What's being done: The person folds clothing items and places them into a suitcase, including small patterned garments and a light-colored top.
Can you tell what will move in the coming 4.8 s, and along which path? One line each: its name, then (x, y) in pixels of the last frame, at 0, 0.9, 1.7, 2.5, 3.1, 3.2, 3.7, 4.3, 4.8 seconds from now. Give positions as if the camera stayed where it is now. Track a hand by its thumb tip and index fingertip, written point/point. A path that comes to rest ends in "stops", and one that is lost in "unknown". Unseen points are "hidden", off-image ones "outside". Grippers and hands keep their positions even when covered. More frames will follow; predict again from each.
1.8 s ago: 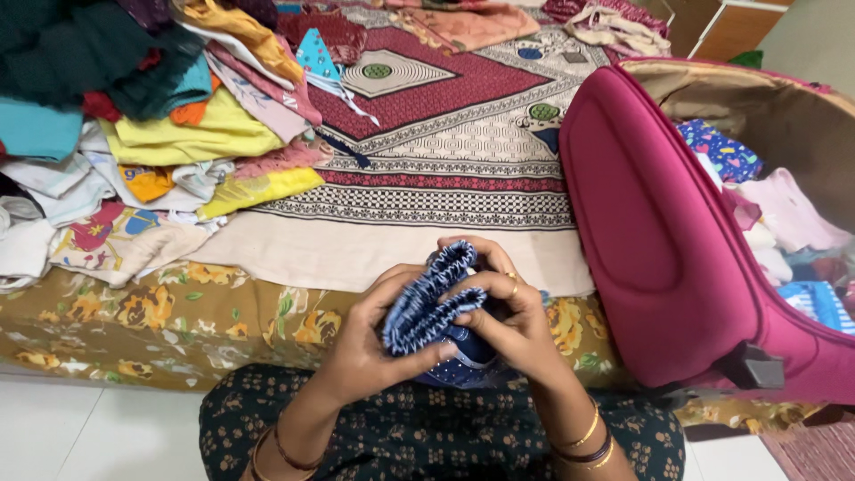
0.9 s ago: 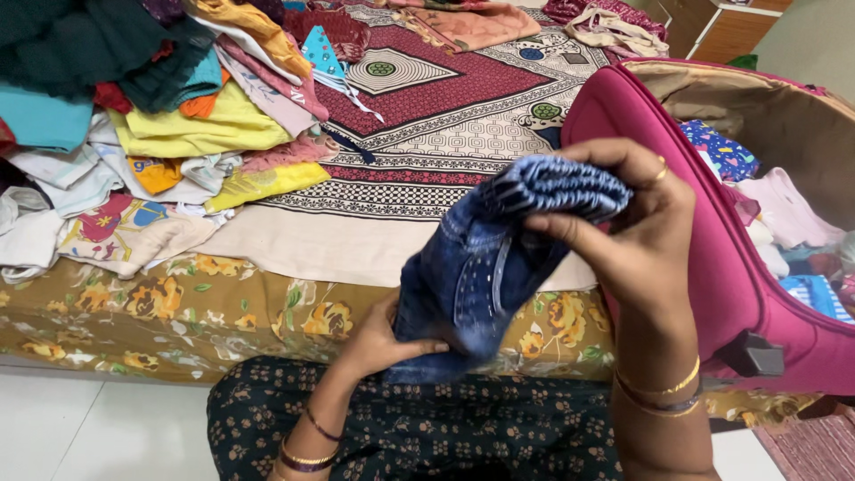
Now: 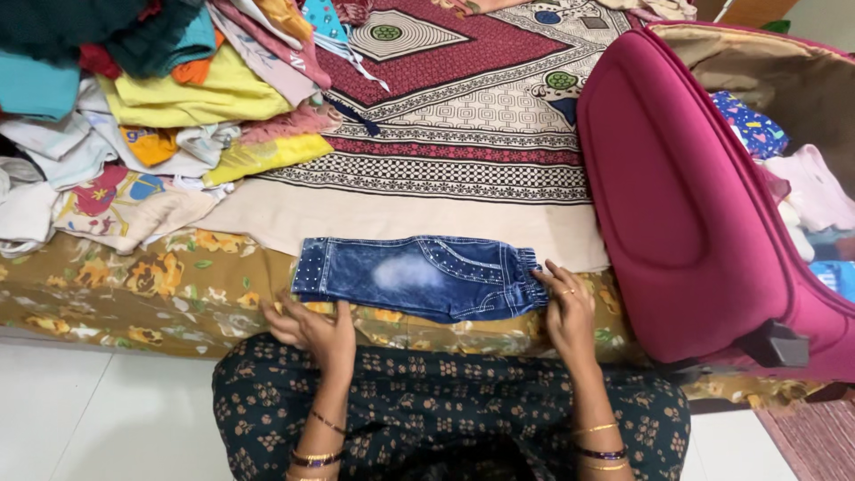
small blue denim jeans: (421, 278) (453, 278) (451, 275) (415, 274) (445, 316) (462, 320) (584, 349) (822, 104) (752, 125)
left hand: (341, 305)/(287, 290) (398, 301)/(410, 279) (415, 303)/(430, 284) (383, 305)/(362, 282) (431, 302)/(419, 278) (453, 303)/(442, 288) (513, 318)/(507, 265) (457, 274)/(440, 249) (448, 280)/(434, 256)
right hand: (558, 299)/(537, 275) (415, 335)/(412, 319) (490, 280)/(516, 271) (409, 321)/(421, 280) (484, 321)/(483, 280) (499, 319)/(507, 277) (641, 357)/(647, 314) outside (766, 117)/(761, 140)

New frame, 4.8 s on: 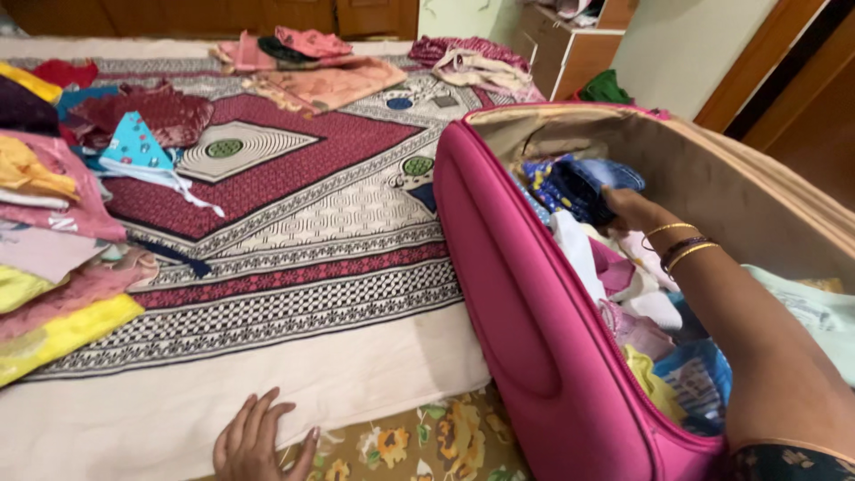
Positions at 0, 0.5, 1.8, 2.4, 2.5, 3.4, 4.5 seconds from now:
small blue denim jeans: (590, 184) (585, 209) stops
left hand: (310, 432)/(287, 407) (313, 422)/(287, 403) outside outside outside outside/(141, 432) (156, 323)/(162, 291)

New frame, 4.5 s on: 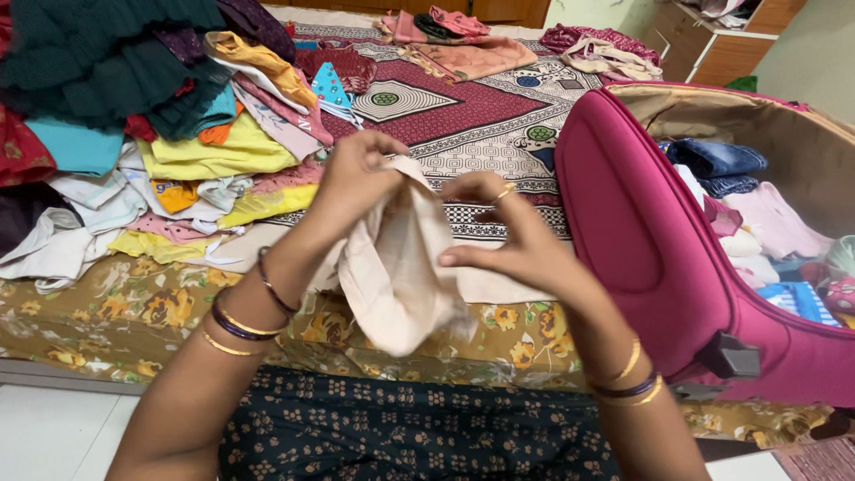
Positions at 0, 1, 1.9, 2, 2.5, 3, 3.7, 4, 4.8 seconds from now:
cream top with colorful print: (394, 261) (422, 235) (421, 221) (418, 220) (358, 232) (254, 231) (268, 289) (220, 255) (443, 298)
left hand: (396, 164)/(400, 147) (354, 148)/(360, 122) (278, 91)/(290, 91) (272, 90)/(282, 90) (224, 91)/(232, 86) (75, 103)/(79, 103) (205, 177)/(214, 180) (102, 111)/(104, 119) (500, 220)/(498, 206)
right hand: (439, 271)/(442, 213) (522, 213)/(506, 205) (574, 154)/(566, 151) (570, 158)/(559, 156) (485, 250)/(466, 261) (356, 257)/(349, 246) (304, 360)/(316, 337) (291, 337)/(315, 321) (545, 358)/(554, 358)

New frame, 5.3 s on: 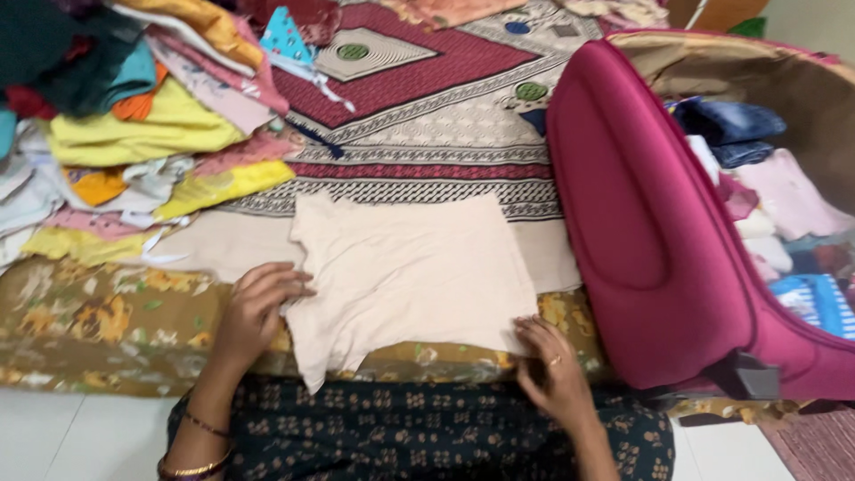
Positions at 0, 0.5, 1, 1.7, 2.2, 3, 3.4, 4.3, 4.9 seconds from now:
cream top with colorful print: (407, 278) (409, 272) (412, 279) (408, 264) (409, 277) (406, 278) (405, 270) (418, 275) (428, 296)
left hand: (286, 296)/(312, 287) (299, 335)/(327, 319) (300, 352)/(318, 348) (303, 287)/(300, 306) (303, 303)/(302, 291) (393, 334)/(387, 300) (362, 324)/(354, 292) (354, 250)/(364, 220) (339, 288)/(346, 287)
right hand: (523, 359)/(529, 328) (530, 343)/(516, 323) (550, 339)/(534, 326) (533, 261)/(534, 263) (530, 282)/(540, 286) (365, 351)/(376, 306) (490, 316)/(504, 281) (484, 257)/(479, 219) (527, 269)/(510, 264)

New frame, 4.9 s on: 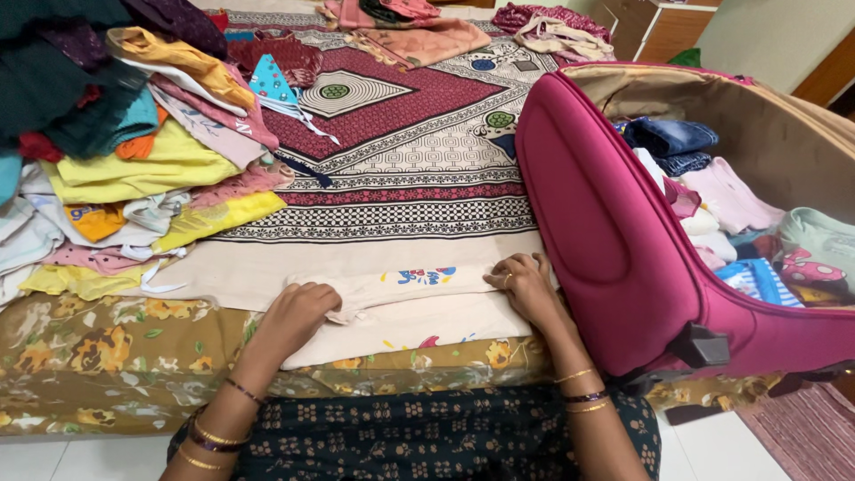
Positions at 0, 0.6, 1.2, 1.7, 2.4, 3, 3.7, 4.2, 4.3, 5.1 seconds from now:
cream top with colorful print: (412, 311) (414, 308) (402, 308) (392, 311) (347, 308) (347, 312) (343, 310) (337, 309) (317, 309) (302, 305)
left hand: (327, 308)/(334, 306) (402, 311)/(394, 278) (400, 313)/(389, 278) (489, 335)/(454, 286) (469, 335)/(460, 302) (426, 365)/(419, 346) (389, 342)/(387, 324) (389, 328)/(375, 303) (366, 326)/(370, 303) (306, 337)/(324, 326)
right hand: (502, 281)/(487, 277) (374, 299)/(385, 264) (483, 280)/(504, 261) (490, 282)/(509, 286) (403, 283)/(410, 272) (397, 276)/(400, 283) (387, 330)/(392, 287) (400, 306)/(414, 307) (369, 307)/(377, 312) (299, 365)/(303, 306)

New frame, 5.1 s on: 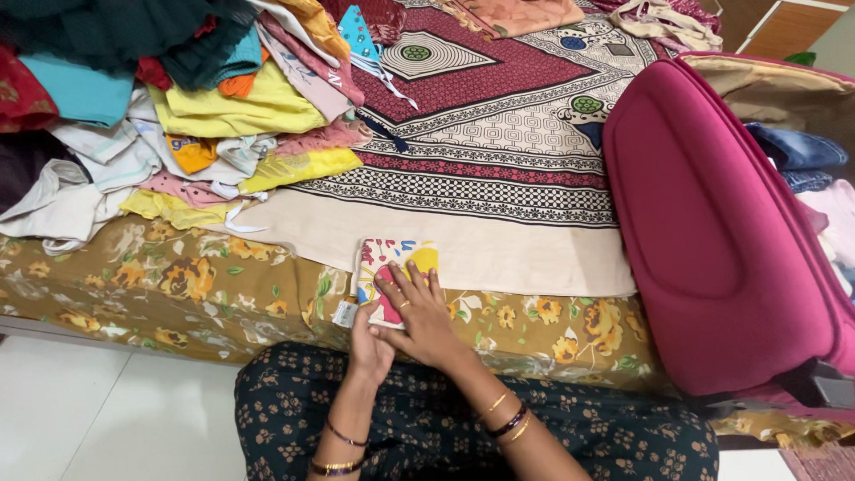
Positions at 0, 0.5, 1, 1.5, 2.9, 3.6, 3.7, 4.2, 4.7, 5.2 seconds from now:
cream top with colorful print: (395, 274) (396, 277) (420, 308) (456, 337) outside stops
pink dotted cloth with white ties: (184, 190) (184, 190) (184, 190) (184, 190) (184, 190) (184, 190) (184, 190) (179, 189) (489, 278) (464, 296)
left hand: (373, 303)/(389, 295) (363, 324)/(375, 323) (385, 335)/(381, 293) (439, 324)/(457, 318) (463, 293)/(450, 264) (362, 263)/(366, 257) (296, 237)/(301, 232) (244, 201)/(243, 196) (464, 234)/(468, 225) (445, 253)/(429, 227)
right hand: (370, 330)/(379, 274) (384, 332)/(388, 292) (459, 286)/(444, 282) (482, 361)/(476, 311) outside (504, 262)/(513, 240) (505, 262)/(514, 241) (508, 262)/(516, 243) (526, 260)/(525, 250) (510, 274)/(506, 260)

